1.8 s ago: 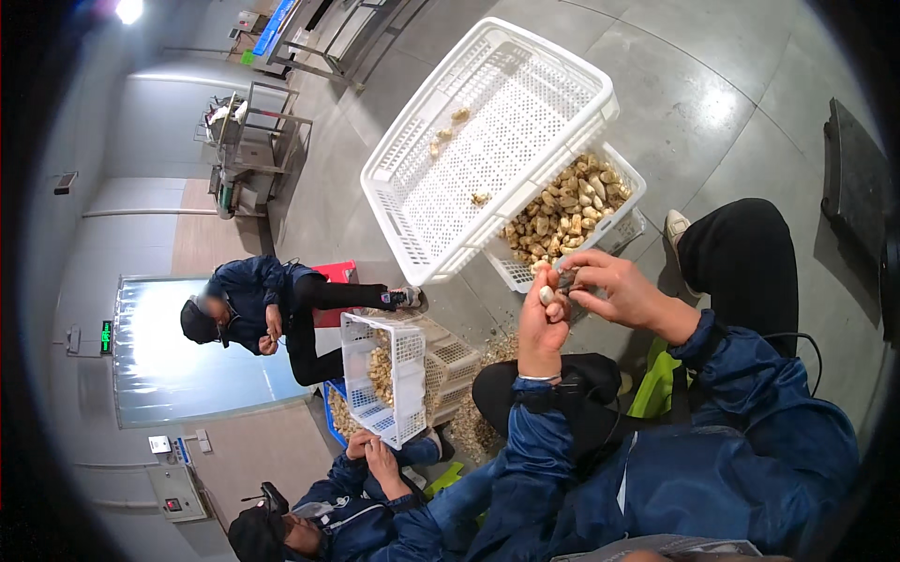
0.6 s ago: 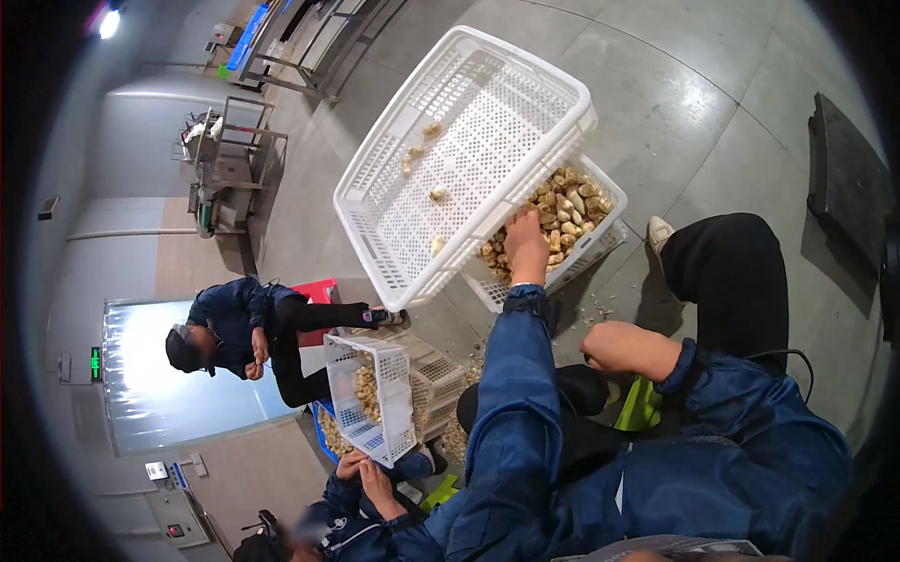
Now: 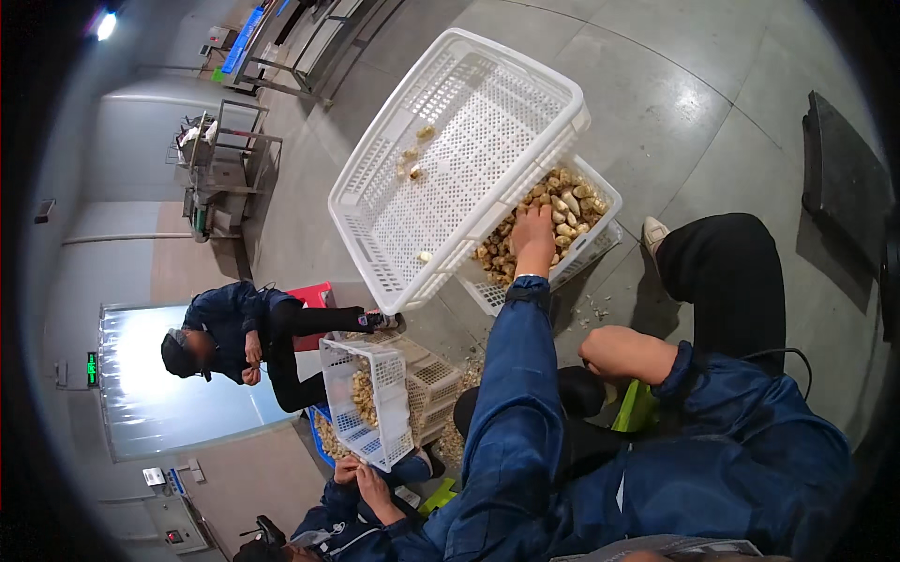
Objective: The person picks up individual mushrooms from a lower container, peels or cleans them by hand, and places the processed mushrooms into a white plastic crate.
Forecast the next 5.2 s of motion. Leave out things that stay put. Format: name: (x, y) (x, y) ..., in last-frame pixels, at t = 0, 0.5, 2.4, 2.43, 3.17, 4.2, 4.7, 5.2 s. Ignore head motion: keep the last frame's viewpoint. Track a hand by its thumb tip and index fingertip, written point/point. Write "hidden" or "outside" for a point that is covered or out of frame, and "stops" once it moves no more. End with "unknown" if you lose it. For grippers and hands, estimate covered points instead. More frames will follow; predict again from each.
small metal paring knife: hidden (565, 320) (555, 330) (554, 331) (547, 339) (552, 331) stops
small cream and tan mushroom: hidden (533, 272) (542, 324) stops
left hand: (543, 221)/(543, 206) (532, 279)/(528, 267) (538, 346)/(530, 325) (537, 345)/(530, 327) (527, 341)/(528, 329) stops
right hand: (595, 363)/(598, 359) (571, 328)/(574, 318) (561, 335)/(560, 334) (561, 334)/(558, 333) (558, 334)/(558, 327) (562, 332)/(557, 328) (562, 335)/(556, 329) (565, 326)/(563, 321)

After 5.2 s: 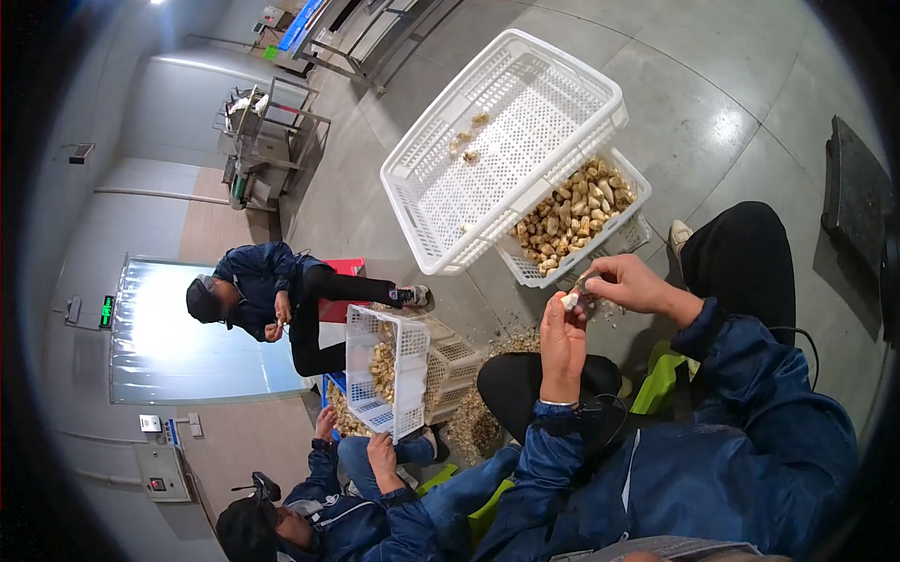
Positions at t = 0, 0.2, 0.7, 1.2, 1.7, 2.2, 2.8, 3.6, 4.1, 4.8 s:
small metal paring knife: (582, 288) (581, 287) (575, 299) (584, 299) (588, 310) (585, 262) (580, 284) (577, 286) (580, 285) (576, 294)
small cream and tan mushroom: (570, 301) (570, 302) (568, 300) (474, 230) (462, 148) hidden hidden hidden hidden hidden
small cream and tan mushroom: hidden hidden hidden hidden hidden (550, 279) (564, 299) stops
left hand: (551, 302)/(561, 294) (560, 302)/(562, 293) (550, 300)/(561, 295) (476, 236)/(489, 225) (581, 212)/(575, 204) (546, 280)/(548, 269) (556, 303)/(559, 289) stops
right hand: (591, 287)/(590, 286) (589, 290)/(582, 286) (583, 297)/(580, 292) (589, 303)/(597, 298) (596, 316)/(599, 311) (590, 277)/(582, 264) (586, 290)/(581, 291) (583, 285)/(582, 287) (585, 286)/(578, 285) (581, 296)/(572, 289)

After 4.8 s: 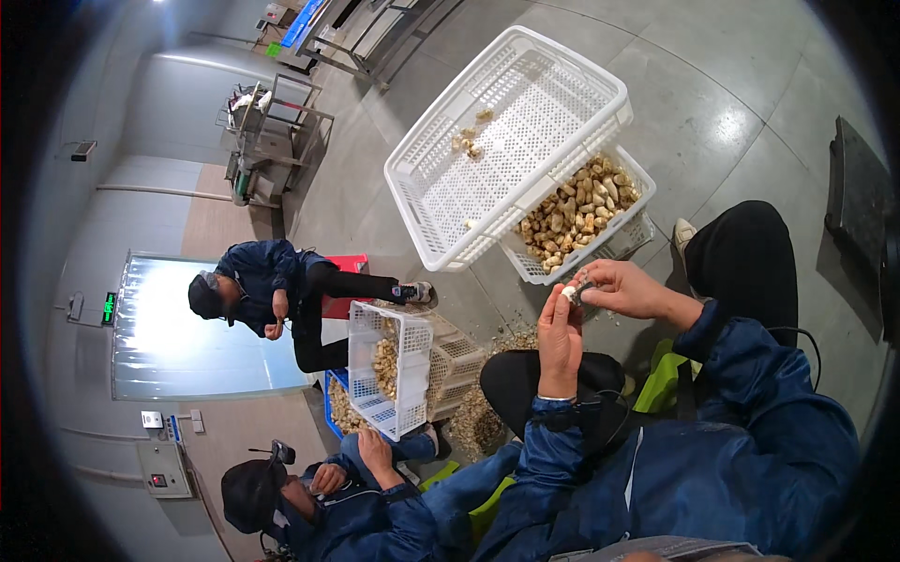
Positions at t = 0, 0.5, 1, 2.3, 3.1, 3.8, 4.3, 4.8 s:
small metal paring knife: (581, 291) (578, 291) (583, 284) (588, 281) (584, 280) (579, 298) (582, 287) (589, 307)
small cream and tan mushroom: (568, 294) (569, 297) (570, 297) (570, 297) (571, 293) (569, 296) (569, 295) (499, 198)
left hand: (561, 295)/(562, 281) (557, 296)/(561, 283) (555, 296)/(565, 287) (557, 298)/(565, 284) (561, 298)/(565, 286) (555, 296)/(566, 287) (555, 296)/(562, 288) (516, 204)/(526, 199)
right hand: (586, 292)/(577, 286) (586, 290)/(582, 287) (589, 289)/(583, 285) (591, 282)/(592, 289) (590, 283)/(584, 283) (589, 294)/(585, 289) (588, 291)/(582, 285) (598, 312)/(602, 307)

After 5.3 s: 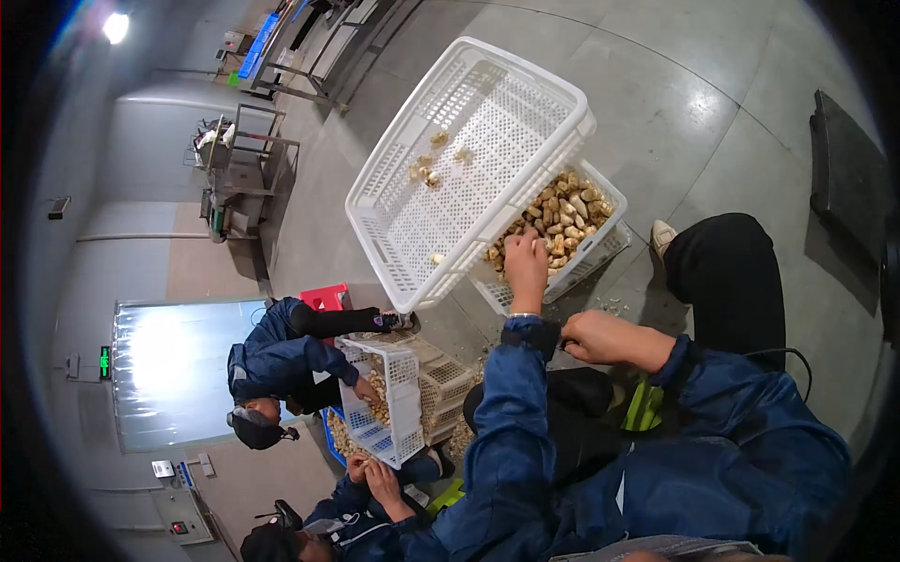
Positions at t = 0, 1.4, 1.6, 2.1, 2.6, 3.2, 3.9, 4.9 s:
left hand: (539, 241)/(534, 232) (530, 350)/(533, 342) (536, 350)/(535, 337) (546, 350)/(544, 337) (551, 353)/(547, 340) (551, 355)/(547, 339) (541, 350)/(541, 341) (528, 351)/(536, 342)
right hand: (571, 350)/(572, 342) (563, 333)/(560, 329) (563, 328)/(562, 326) (565, 332)/(560, 326) (569, 337)/(563, 334) (570, 335)/(565, 334) (565, 338)/(556, 334) (559, 353)/(552, 340)

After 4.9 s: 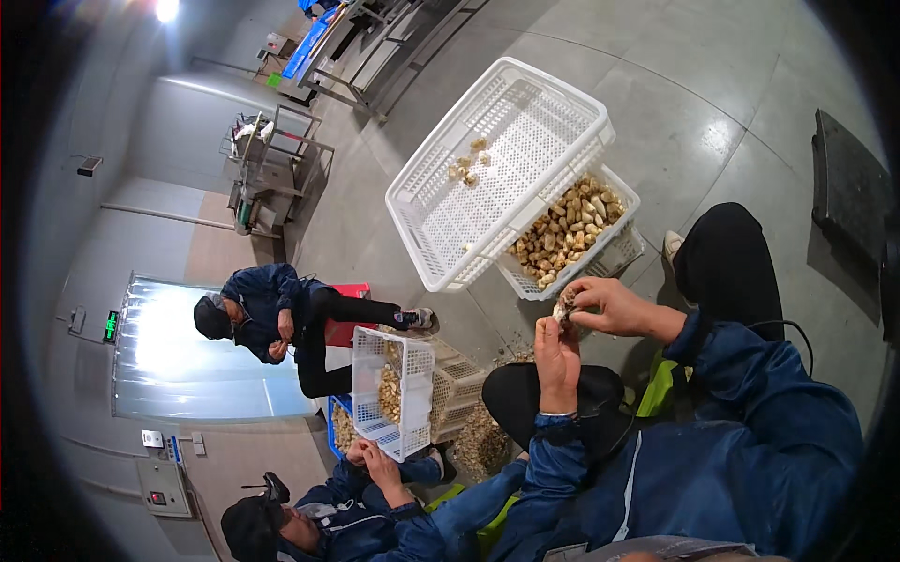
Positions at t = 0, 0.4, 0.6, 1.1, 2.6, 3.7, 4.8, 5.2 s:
long cream and tan mushroom: (560, 315) (561, 317) (559, 321) (563, 323) (564, 311) (560, 314) (564, 320) (495, 252)
left hand: (547, 321)/(555, 314) (543, 323)/(554, 315) (546, 327)/(553, 323) (559, 326)/(556, 322) (555, 319)/(554, 304) (549, 321)/(556, 304) (551, 320)/(559, 306) (480, 253)/(490, 240)
right hand: (576, 316)/(570, 307) (579, 303)/(576, 303) (577, 308)/(572, 306) (580, 315)/(572, 312) (576, 310)/(575, 307) (575, 309)/(577, 305) (578, 306)/(585, 304) (582, 304)/(589, 301)

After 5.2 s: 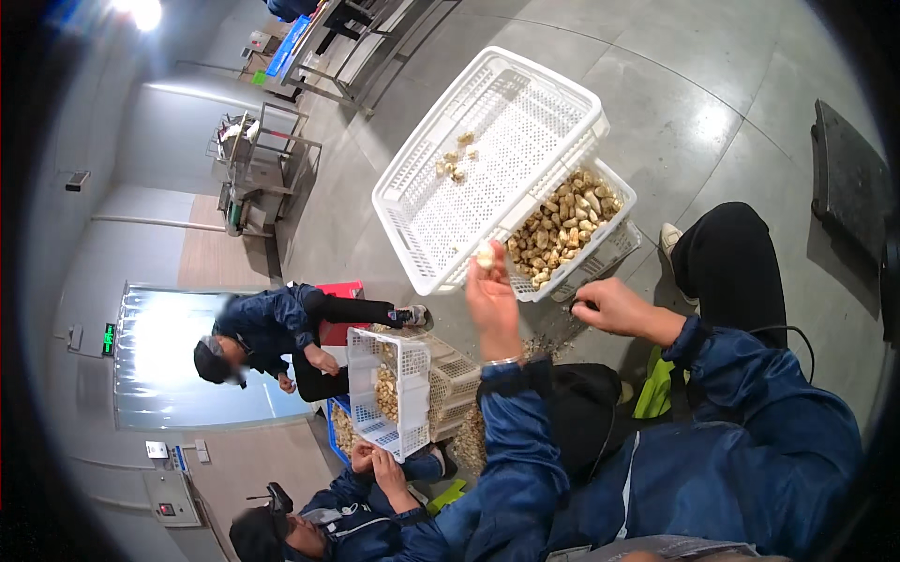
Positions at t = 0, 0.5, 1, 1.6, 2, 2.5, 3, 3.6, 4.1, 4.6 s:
small metal paring knife: (574, 306) (578, 325) (579, 318) (581, 308) (583, 301) (567, 299) (572, 311) (568, 306) stops
small tan mushroom: hidden hidden (572, 230) (527, 127) stops
small cream and tan mushroom: hidden hidden hidden hidden (559, 243) (555, 308) (561, 315) (556, 320) stops
left hand: (469, 259)/(479, 244) (560, 221)/(559, 217) (581, 244)/(570, 239) (571, 209)/(571, 202) (556, 245)/(552, 234) (548, 314)/(548, 303) (555, 322)/(551, 309) (547, 327)/(546, 315) (548, 327)/(550, 310) (548, 331)/(547, 317)
right hand: (577, 310)/(585, 306) (587, 331)/(590, 327) (606, 349)/(610, 349) (609, 351)/(610, 351) (590, 308)/(595, 304) (572, 301)/(564, 294) (577, 311)/(573, 316) stops

